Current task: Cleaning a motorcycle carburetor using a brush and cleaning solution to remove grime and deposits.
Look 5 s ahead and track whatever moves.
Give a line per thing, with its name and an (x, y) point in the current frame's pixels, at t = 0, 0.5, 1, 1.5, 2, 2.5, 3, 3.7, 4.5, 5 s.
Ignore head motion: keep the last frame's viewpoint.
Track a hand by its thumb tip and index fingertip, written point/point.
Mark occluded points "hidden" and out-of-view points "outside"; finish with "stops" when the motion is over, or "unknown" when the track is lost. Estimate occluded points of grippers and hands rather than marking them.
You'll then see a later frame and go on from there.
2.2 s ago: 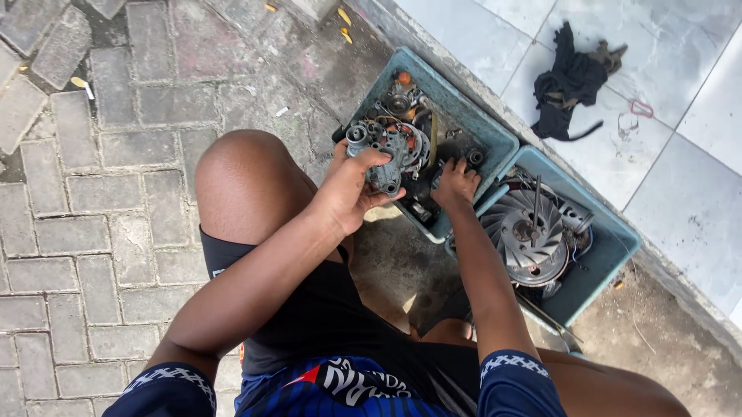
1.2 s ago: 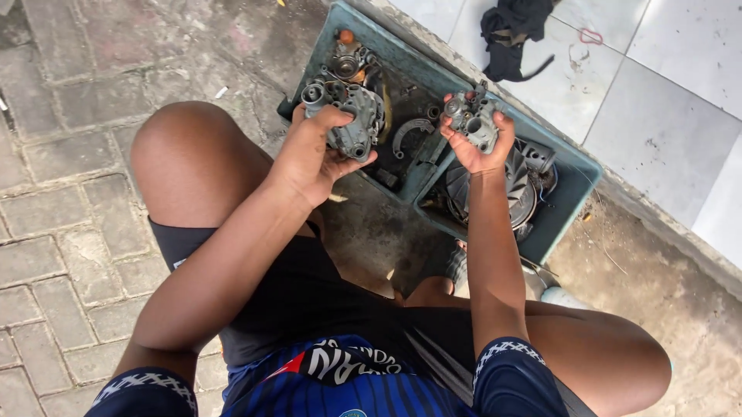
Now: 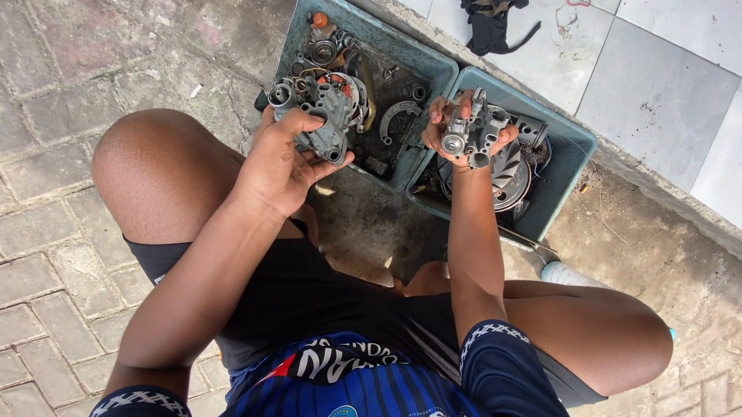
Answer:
large grey metal carburetor body: (313, 117) (315, 113) (327, 127) (391, 144) (387, 128) (378, 111) (406, 133) (436, 152) (433, 150) (424, 135)
small grey metal carburetor part: (473, 129) (387, 111) (385, 129) (394, 134) (408, 143) (434, 158) hidden hidden hidden hidden
wooden paintbrush with black handle tip: hidden hidden hidden hidden hidden hidden (428, 178) (505, 207) (502, 205) (442, 224)
left hand: (317, 123)/(296, 95) (318, 119)/(295, 90) (331, 136)/(313, 103) (354, 118)/(376, 107) (361, 103)/(408, 114) (333, 68)/(378, 83) (372, 69)/(441, 101) (429, 98)/(403, 109) (422, 96)/(399, 105) (399, 84)/(417, 101)
right hand: (497, 142)/(467, 116) (380, 128)/(395, 97) (381, 144)/(394, 117) (469, 93)/(449, 98) (369, 163)/(394, 141) (486, 152)/(475, 135) (427, 181)/(428, 171) (506, 210)/(505, 203) (505, 209)/(494, 209) (436, 227)/(433, 224)

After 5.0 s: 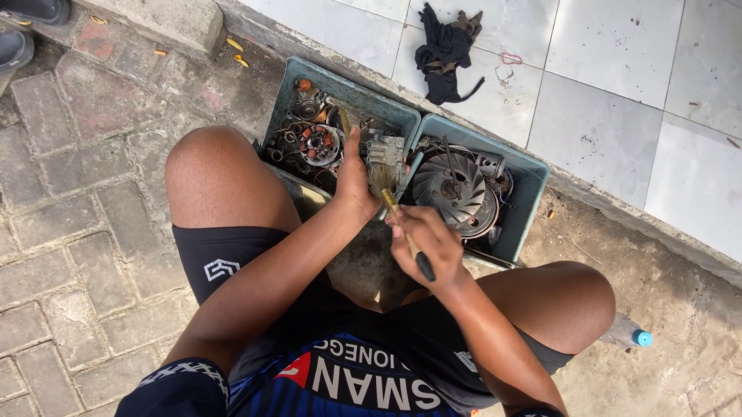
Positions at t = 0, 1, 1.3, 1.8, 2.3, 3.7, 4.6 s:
large grey metal carburetor body: (385, 160) (375, 151) (377, 157) (382, 171) (379, 176) (395, 198) (400, 206)
wooden paintbrush with black handle tip: (401, 226) (398, 218) (397, 222) (459, 208) (466, 223) (463, 239) (447, 228)
left hand: (358, 118)/(378, 136) (343, 124)/(362, 142) (349, 126)/(366, 141) (376, 136)/(409, 142) (376, 140)/(410, 145) (417, 181)/(429, 176) (413, 165)/(427, 186)
right hand: (396, 228)/(394, 227) (393, 217)/(388, 215) (394, 224)/(386, 219) (474, 208)/(461, 210) (468, 223)/(460, 225) (453, 238)/(447, 242) (439, 232)/(429, 228)

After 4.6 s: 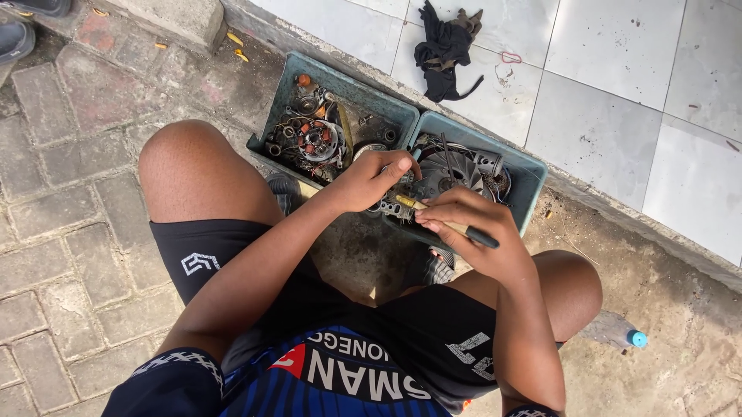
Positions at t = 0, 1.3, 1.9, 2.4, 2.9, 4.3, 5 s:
large grey metal carburetor body: (392, 197) (385, 161) (386, 165) (392, 171) (378, 191) (397, 172) (386, 165)
wooden paintbrush with black handle tip: (436, 217) (434, 206) (427, 218) (448, 202) (440, 217) (392, 217) (379, 210)
left hand: (405, 155)/(420, 178) (363, 127)/(405, 142) (376, 138)/(386, 135) (383, 139)/(400, 137) (387, 160)/(419, 177) (393, 145)/(387, 159) (368, 144)/(374, 149)
right hand: (428, 221)/(418, 217) (443, 208)/(432, 200) (426, 218)/(417, 212) (455, 197)/(437, 196) (438, 208)/(427, 214) (388, 220)/(384, 220) (377, 217)/(374, 214)

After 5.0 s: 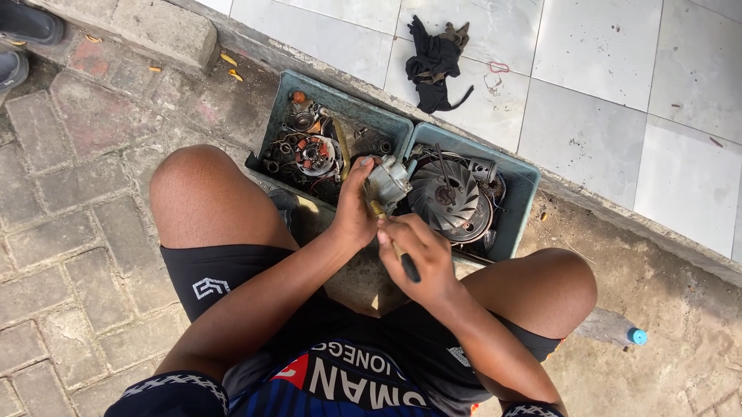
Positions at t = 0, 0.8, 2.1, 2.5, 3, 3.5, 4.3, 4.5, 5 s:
large grey metal carburetor body: (388, 181) (384, 171) (369, 169) (369, 167) (366, 172) (363, 181) (351, 180) stops
wooden paintbrush with black handle tip: (386, 227) (417, 219) (416, 220) (447, 230) (458, 214) (441, 214) (433, 219) (439, 217) (429, 225)
left hand: (370, 161)/(375, 166) (362, 153)/(371, 161) (352, 144)/(376, 148) (344, 134)/(402, 134) (336, 136)/(393, 141) (343, 150)/(389, 149) (324, 154)/(377, 143) (326, 153)/(380, 145) (329, 153)/(371, 144)
right hand: (385, 234)/(381, 232) (414, 224)/(410, 220) (416, 224)/(406, 214) (459, 232)/(446, 224) (466, 215)/(451, 212) (454, 210)/(440, 214) (438, 218)/(424, 218) (450, 211)/(430, 213) (437, 222)/(421, 221)

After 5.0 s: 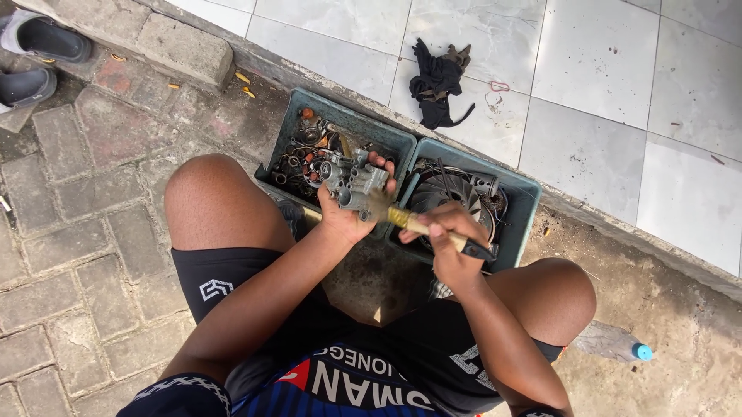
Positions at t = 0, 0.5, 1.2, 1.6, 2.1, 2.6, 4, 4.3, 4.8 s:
large grey metal carburetor body: (354, 185) (379, 210) (393, 230) (388, 241) (387, 223) (387, 207) (388, 218) (384, 216) (379, 210)
wooden paintbrush with black handle tip: (428, 229) (450, 223) (492, 217) (454, 217) (451, 242) (498, 204) (442, 236) (492, 224) (479, 226)
left hand: (335, 162)/(375, 154) (377, 181)/(407, 185) (393, 197)/(412, 206) (387, 205)/(406, 213) (389, 191)/(404, 192) (380, 175)/(405, 191) (382, 181)/(412, 199) (372, 173)/(412, 193) (369, 175)/(397, 193)
right hand: (436, 226)/(420, 226) (455, 216)/(442, 220) (512, 204)/(501, 213) (465, 199)/(453, 211) (459, 234)/(445, 238) (514, 199)/(496, 204) (430, 235)/(432, 241) (492, 222)/(480, 226) (485, 213)/(470, 223)

